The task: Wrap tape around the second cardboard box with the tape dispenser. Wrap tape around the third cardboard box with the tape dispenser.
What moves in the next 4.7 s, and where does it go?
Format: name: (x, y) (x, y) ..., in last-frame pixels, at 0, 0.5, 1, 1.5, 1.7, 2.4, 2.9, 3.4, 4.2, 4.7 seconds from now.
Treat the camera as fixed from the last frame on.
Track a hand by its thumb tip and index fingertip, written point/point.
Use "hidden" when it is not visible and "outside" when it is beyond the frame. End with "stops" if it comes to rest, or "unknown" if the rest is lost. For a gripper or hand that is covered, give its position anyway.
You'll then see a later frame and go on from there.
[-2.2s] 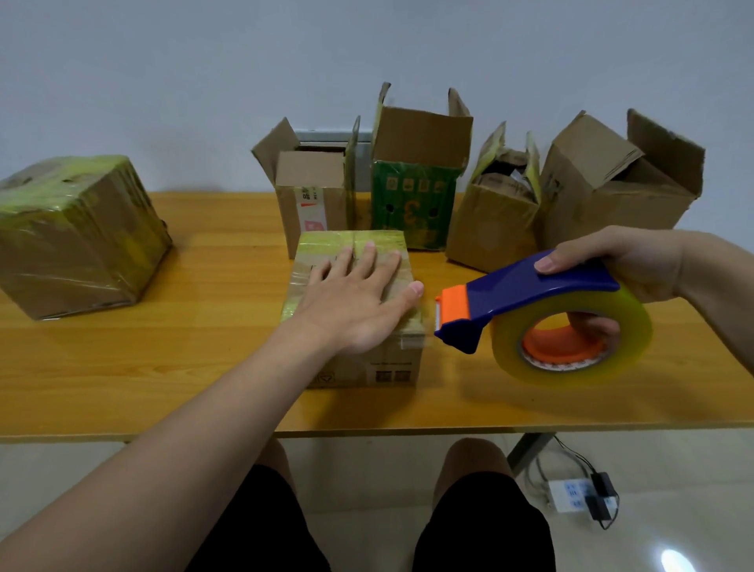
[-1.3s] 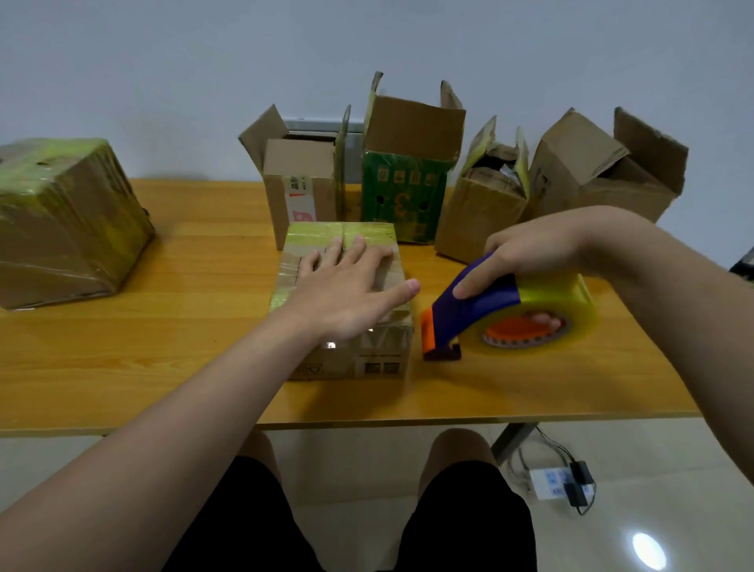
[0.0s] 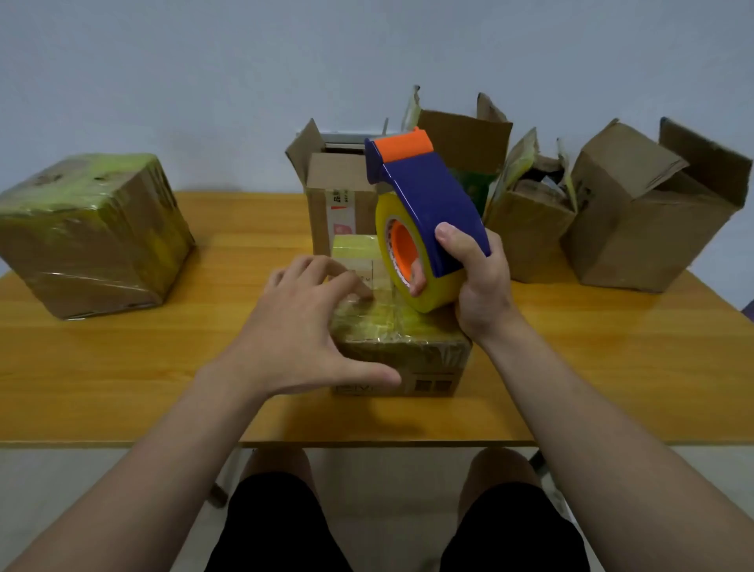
blue and orange tape dispenser: (424, 222) (442, 216) (487, 211) (447, 211) (459, 210) (500, 204) (463, 197) (393, 251) (344, 268) (402, 265)
flat taped cardboard box with QR codes: (396, 320) (396, 320) (396, 320) (398, 316) (398, 315) (362, 321) (339, 328) (273, 315) (202, 249) (204, 240)
left hand: (399, 367)/(371, 294) (485, 353)/(425, 284) (482, 317)/(431, 275) (329, 298)/(347, 280) (328, 306)/(344, 280) (400, 302)/(374, 324) (357, 289)/(338, 269) (315, 281)/(305, 283) (255, 262)/(233, 234) (354, 201)/(341, 152)
right hand: (439, 219)/(415, 246) (477, 204)/(436, 215) (515, 200)/(477, 205) (474, 204)/(439, 214) (483, 207)/(446, 211) (529, 190)/(497, 197) (471, 192)/(445, 212) (399, 248)/(379, 272) (348, 267)/(334, 286) (408, 273)/(391, 284)

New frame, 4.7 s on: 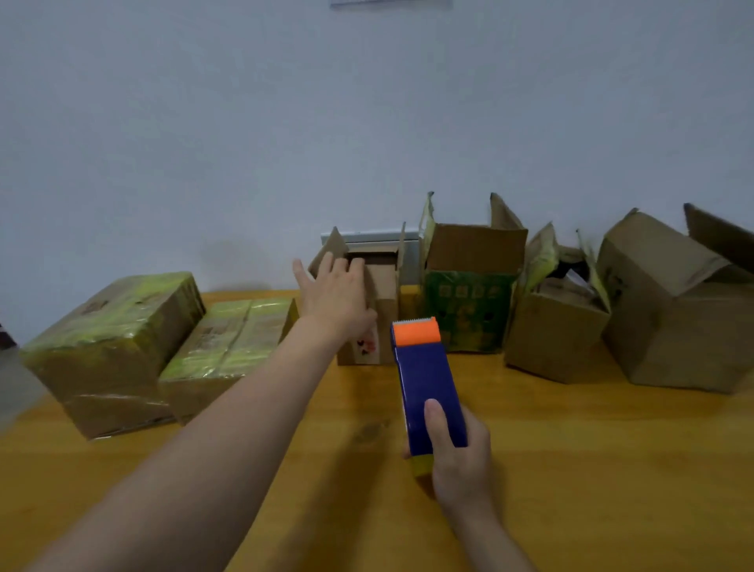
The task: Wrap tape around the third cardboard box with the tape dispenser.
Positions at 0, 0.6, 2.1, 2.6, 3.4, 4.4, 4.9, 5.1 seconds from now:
blue and orange tape dispenser: (425, 387) (453, 388) (568, 344) (563, 353) (506, 279) (464, 344) stops
narrow cardboard box with white and red labels: (366, 304) (371, 321) (436, 436) (431, 427) (429, 441) (427, 465) stops
left hand: (374, 309)/(360, 262) (377, 336)/(369, 312) (477, 384)/(399, 366) (455, 353)/(427, 298) (427, 357)/(411, 326) (342, 299)/(364, 323) (357, 331)/(380, 322) (356, 334)/(380, 330)
right hand: (432, 401)/(416, 404) (440, 406)/(435, 399) (521, 370)/(552, 365) (523, 374)/(547, 370) (549, 236)/(502, 250) (492, 279)/(468, 329) (497, 292)/(448, 306) (494, 298)/(445, 305)

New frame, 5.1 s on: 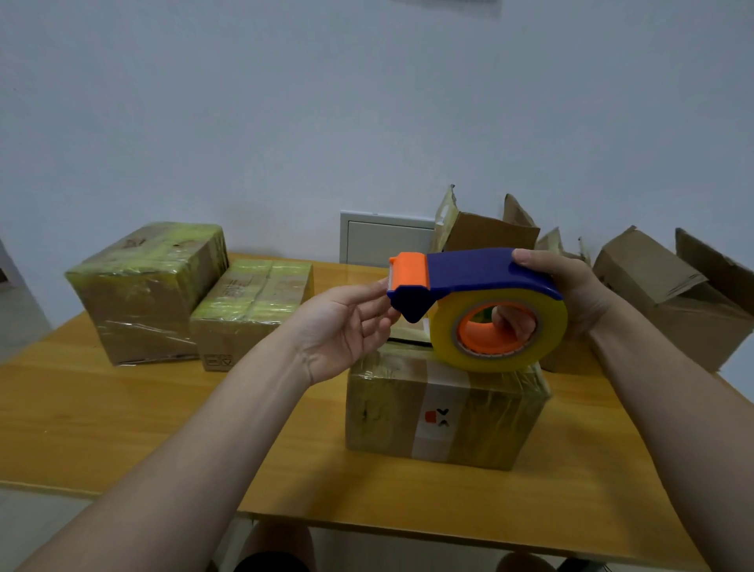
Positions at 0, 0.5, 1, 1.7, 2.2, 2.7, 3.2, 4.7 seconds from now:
blue and orange tape dispenser: (484, 303) (489, 305) (485, 306) (493, 306) (481, 307) (478, 308) (470, 295) (466, 301)
left hand: (395, 288)/(411, 290) (404, 299)/(421, 302) (400, 305)/(409, 308) (378, 304)/(379, 304) (371, 324)/(375, 328) (369, 335)/(368, 343) (366, 336)/(366, 341) (365, 302)/(383, 287)
right hand: (522, 267)/(468, 277) (536, 270)/(475, 278) (526, 271)/(471, 283) (500, 255)/(475, 290) (468, 246)/(471, 287) (486, 248)/(463, 286) (453, 248)/(445, 277) (448, 255)/(446, 288)

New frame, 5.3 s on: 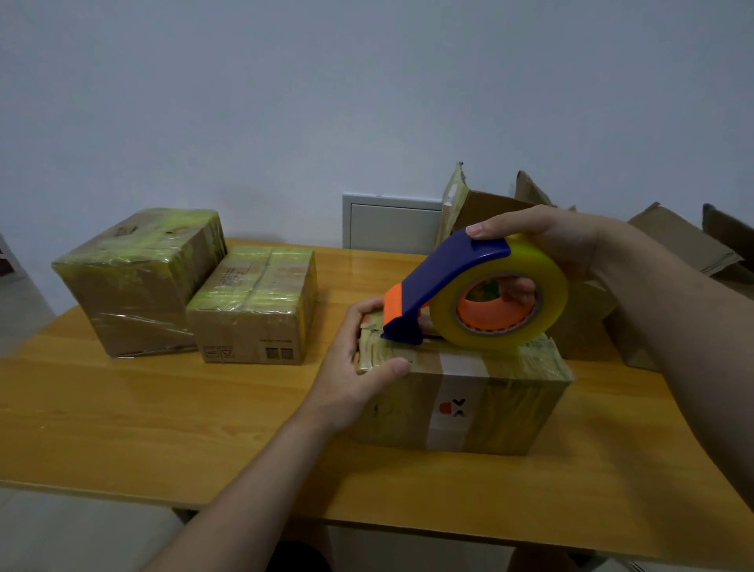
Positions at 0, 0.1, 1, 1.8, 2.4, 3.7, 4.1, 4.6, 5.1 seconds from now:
blue and orange tape dispenser: (482, 291) (480, 292) (468, 293) (530, 286) (542, 304) (626, 338) (653, 358) (681, 372) (683, 369)
left hand: (412, 352)/(387, 302) (409, 354)/(386, 301) (382, 353)/(369, 297) (367, 349)/(360, 315) (429, 297)/(417, 279) (473, 314)/(464, 315) (484, 319)/(460, 316) (494, 329)/(460, 309) (516, 330)/(507, 309)
right hand: (466, 237)/(456, 276) (472, 237)/(456, 269) (443, 232)/(437, 270) (518, 232)/(507, 281) (525, 247)/(506, 289) (629, 285)/(605, 327) (670, 296)/(627, 349) (699, 326)/(635, 351) (666, 325)/(657, 365)

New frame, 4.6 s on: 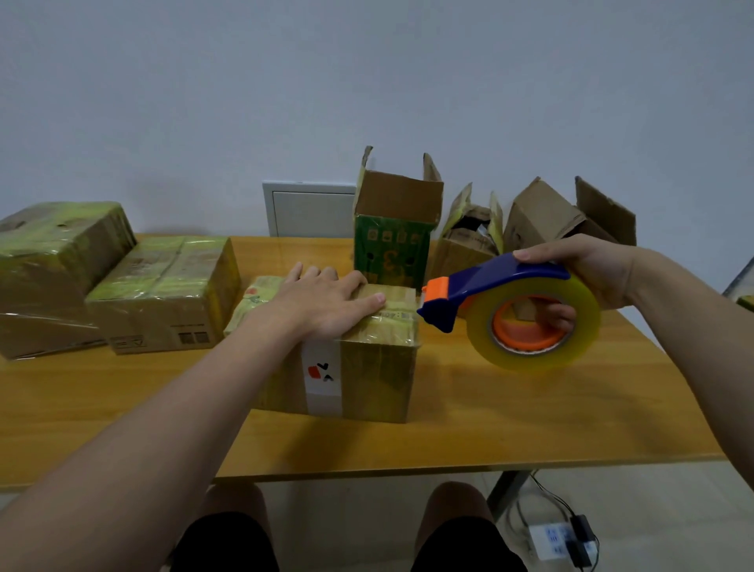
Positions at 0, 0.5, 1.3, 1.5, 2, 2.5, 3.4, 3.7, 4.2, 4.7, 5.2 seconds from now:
blue and orange tape dispenser: (516, 309) (510, 304) (520, 300) (507, 290) (489, 310) (452, 237) (367, 227) (369, 227) (381, 230) (427, 227) (459, 210)
left hand: (382, 292)/(363, 280) (400, 291)/(400, 275) (418, 279)/(407, 277) (414, 285)/(409, 280) (421, 298)/(402, 282) (393, 271)/(378, 262) (278, 288)/(293, 260) (332, 289)/(325, 265) (356, 299)/(349, 268) (416, 312)/(378, 267) (424, 332)/(412, 281)
right hand: (514, 267)/(494, 299) (493, 270)/(498, 305) (492, 261)/(495, 295) (469, 256)/(475, 286) (429, 288)/(461, 303) (454, 186)/(450, 232) (382, 208)/(355, 225) (384, 211)/(358, 220) (396, 214)/(369, 219) (450, 221)/(426, 214) (488, 206)/(471, 199)

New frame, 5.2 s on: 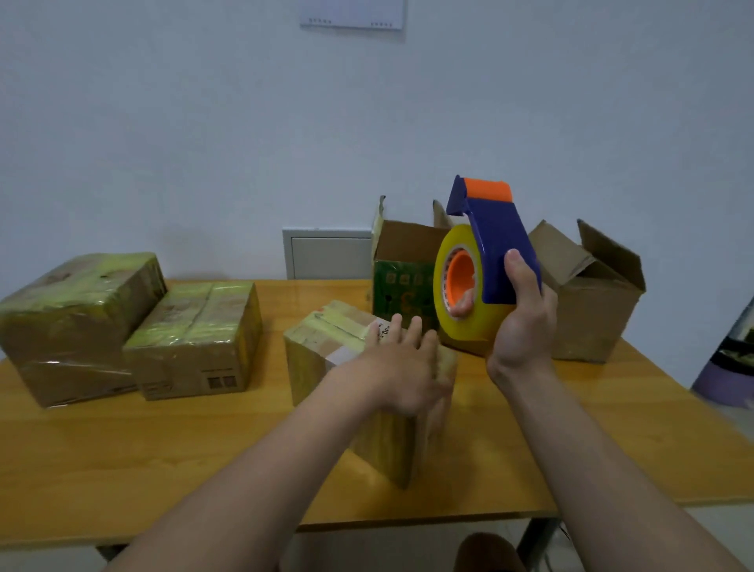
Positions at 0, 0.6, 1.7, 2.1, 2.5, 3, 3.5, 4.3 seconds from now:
blue and orange tape dispenser: (483, 259) (414, 280) (405, 311) (428, 310) (452, 334) (466, 335) (447, 329) (439, 330)
narrow cardboard box with white and red labels: (371, 387) (366, 374) (360, 368) stops
left hand: (452, 373)/(435, 322) (399, 388)/(364, 313) (331, 277)/(341, 280) (338, 293)/(337, 299) (345, 329)/(342, 338) (336, 348)/(330, 358) (327, 353)/(320, 362) (313, 346)/(309, 333)
right hand: (512, 256)/(493, 248) (443, 260)/(410, 267) (426, 283)/(394, 311) (445, 266)/(412, 304) (447, 282)/(443, 336) (458, 295)/(446, 329) (431, 289)/(422, 325) (415, 297)/(417, 331)

